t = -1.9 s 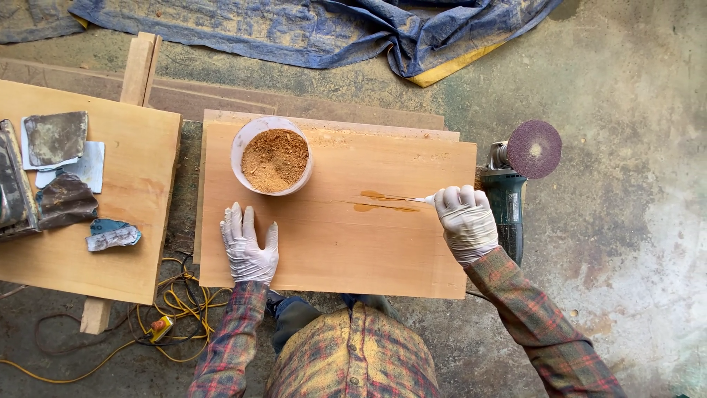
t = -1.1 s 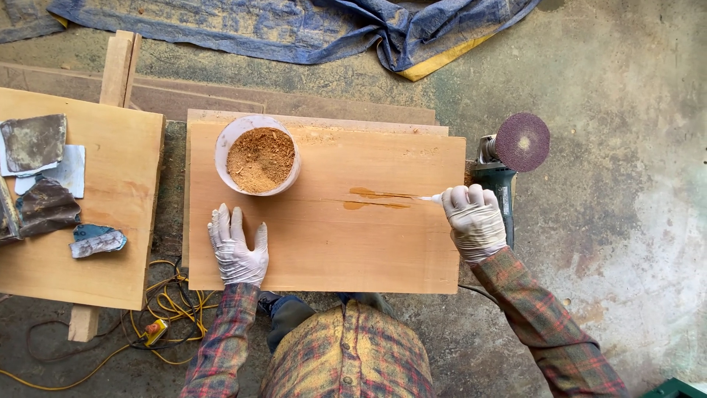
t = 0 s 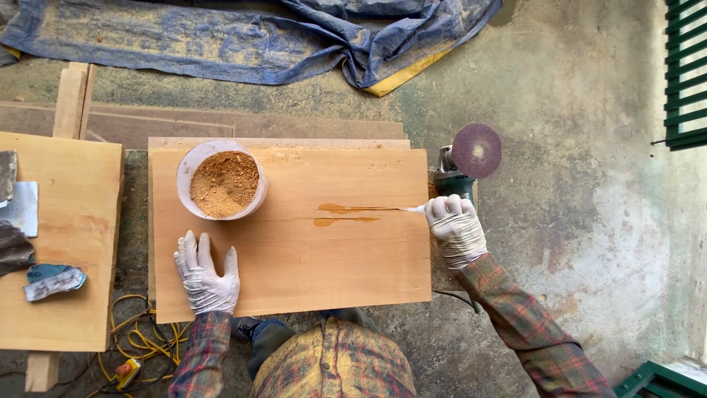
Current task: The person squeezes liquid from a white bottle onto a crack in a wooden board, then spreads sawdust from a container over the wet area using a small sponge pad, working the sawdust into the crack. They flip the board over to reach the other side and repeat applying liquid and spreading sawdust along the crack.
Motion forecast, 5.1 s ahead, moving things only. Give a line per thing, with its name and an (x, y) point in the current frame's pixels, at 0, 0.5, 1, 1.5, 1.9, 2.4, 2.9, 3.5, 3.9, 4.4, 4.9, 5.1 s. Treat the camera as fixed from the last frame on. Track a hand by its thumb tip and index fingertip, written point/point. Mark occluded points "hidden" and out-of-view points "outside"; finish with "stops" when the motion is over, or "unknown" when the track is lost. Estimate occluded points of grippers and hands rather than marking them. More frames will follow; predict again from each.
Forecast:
white squeeze bottle: (423, 209) (430, 211) (438, 212) (448, 214) (452, 215) (451, 214) (429, 213) (448, 215) stops
right hand: (437, 214)/(433, 202) (444, 216)/(440, 206) (445, 216)/(447, 208) (453, 216)/(457, 210) (458, 216)/(461, 211) (454, 214)/(461, 212) (445, 221)/(439, 210) (454, 216)/(459, 211) (454, 213)/(460, 210) (453, 211)/(455, 205) (456, 215)/(458, 208) (455, 213)/(460, 208)

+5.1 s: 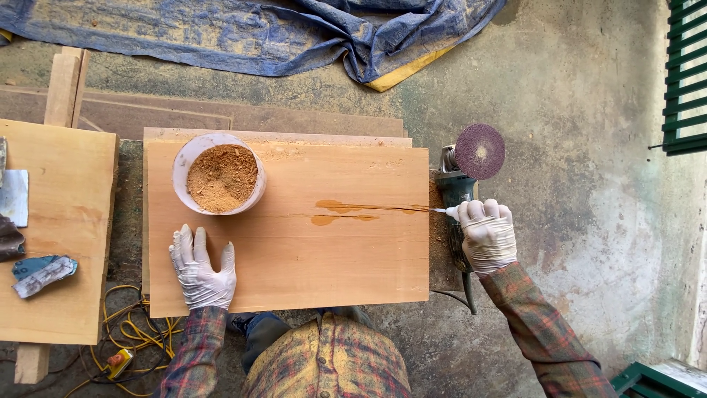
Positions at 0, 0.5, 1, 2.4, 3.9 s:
white squeeze bottle: (453, 211) (450, 211) (295, 265) (172, 224) (172, 224)
small blue and white sponge pad: (43, 274) (43, 274) (43, 274) (71, 268) (314, 264)
handful of sawdust: hidden hidden hidden (319, 194) (368, 211)
left hand: (230, 246)/(200, 230) (230, 246)/(199, 231) (296, 287)/(266, 251) (115, 275)/(75, 266) (322, 281)/(326, 262)
right hand: (457, 213)/(462, 208) (454, 211)/(459, 209) (300, 276)/(295, 255) (317, 189)/(313, 180) (335, 282)/(327, 248)

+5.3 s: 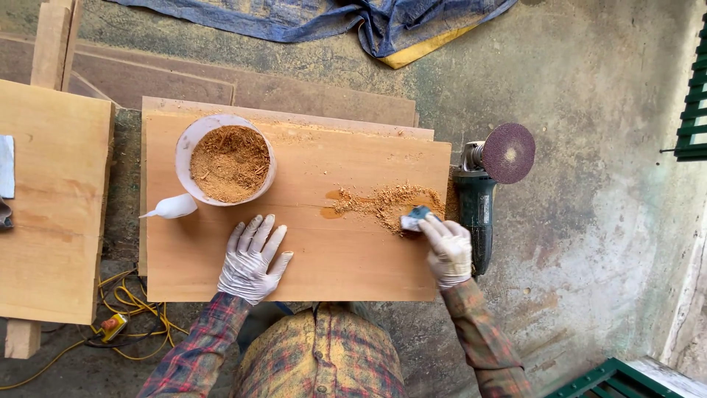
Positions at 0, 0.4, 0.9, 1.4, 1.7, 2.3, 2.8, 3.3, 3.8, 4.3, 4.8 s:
small blue and white sponge pad: (416, 219) (424, 208) (418, 220) (414, 211) (399, 191) (384, 195) (376, 200) (374, 178) (344, 211) (338, 211) (330, 204)
handful of sawdust: (393, 205) (391, 206) (391, 204) (387, 202) (373, 206) (362, 208) (353, 203) (351, 209) (399, 224) (391, 222) (390, 221)
right hand: (435, 228)/(422, 214) (446, 222)/(433, 207) (432, 231)/(421, 216) (429, 234)/(417, 214) (414, 209)/(402, 193) (398, 215)/(387, 197) (389, 218)/(374, 198) (379, 191)/(364, 176) (357, 220)/(341, 205) (350, 232)/(339, 209) (343, 228)/(331, 207)

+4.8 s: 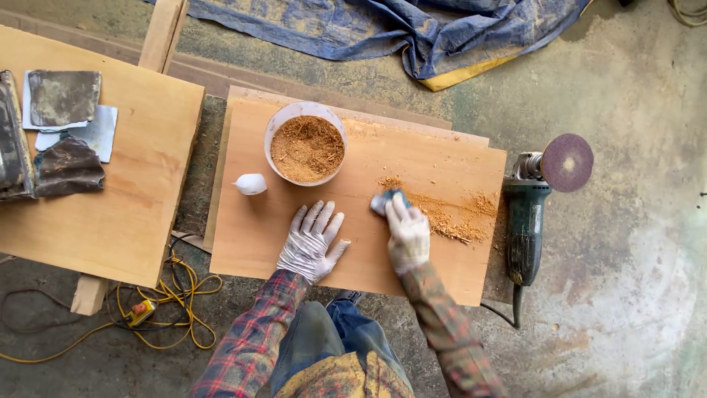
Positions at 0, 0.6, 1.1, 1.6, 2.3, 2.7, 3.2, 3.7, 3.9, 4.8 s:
small blue and white sponge pad: (388, 201) (391, 193) (398, 223) (446, 208) (435, 201) (473, 207) (471, 226) (494, 189) (474, 220) (472, 181)
handful of sawdust: (446, 221) (452, 226) (432, 210) (412, 197) (410, 201) (423, 210) (423, 209) (433, 211) (429, 209) (434, 210)
right hand: (398, 226)/(389, 204) (402, 218)/(392, 199) (406, 232)/(400, 216) (451, 229)/(445, 208) (444, 225)/(438, 205) (479, 230)/(474, 208) (479, 237)/(475, 221) (497, 205)/(490, 186) (481, 237)/(477, 216) (490, 201)/(474, 183)

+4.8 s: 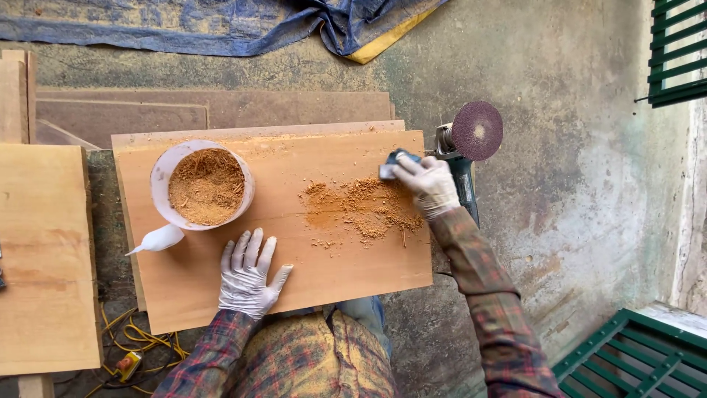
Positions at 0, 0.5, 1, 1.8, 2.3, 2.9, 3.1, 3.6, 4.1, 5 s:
small blue and white sponge pad: (397, 165) (416, 186) (440, 203) (396, 212) (398, 184) (411, 198) (409, 177) (366, 212) (386, 168) (359, 192)
handful of sawdust: (368, 203) (368, 202) (365, 204) (357, 202) (362, 205) (364, 204) (362, 203) (336, 202) (337, 199) (330, 195)
right hand: (418, 180)/(398, 167) (429, 208)/(418, 188) (446, 218)/(432, 204) (407, 228)/(397, 208) (411, 199)/(399, 182) (419, 207)/(407, 195) (414, 194)/(406, 179) (372, 229)/(358, 212) (390, 190)/(372, 172) (366, 214)/(354, 201)

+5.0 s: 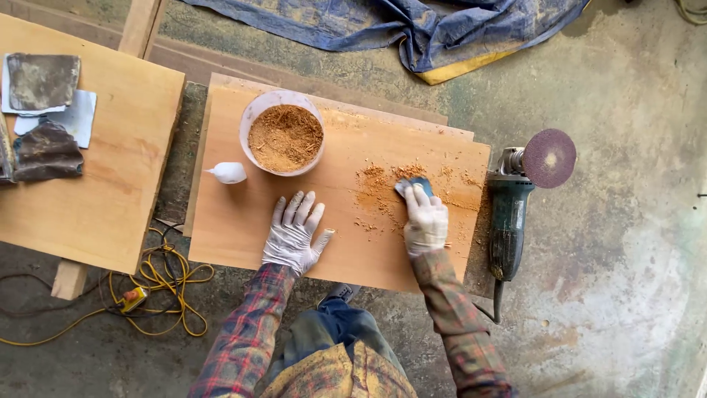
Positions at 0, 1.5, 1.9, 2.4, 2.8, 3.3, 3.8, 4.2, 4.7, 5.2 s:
small blue and white sponge pad: (412, 188) (423, 160) (395, 183) (399, 157) (383, 174) (393, 202) (373, 197) (373, 226) (382, 222) (399, 207)
handful of sawdust: (383, 184) (382, 188) (372, 193) (372, 201) (369, 212) (369, 219) (417, 218) (414, 216) (408, 204) (385, 181)
right hand: (411, 211)/(404, 195) (420, 183)/(406, 168) (401, 207)/(388, 188) (401, 177)/(382, 164) (387, 196)/(371, 177) (399, 219)/(382, 200) (381, 214)/(366, 193) (383, 242)/(368, 221) (391, 236)/(377, 215) (405, 227)/(394, 207)

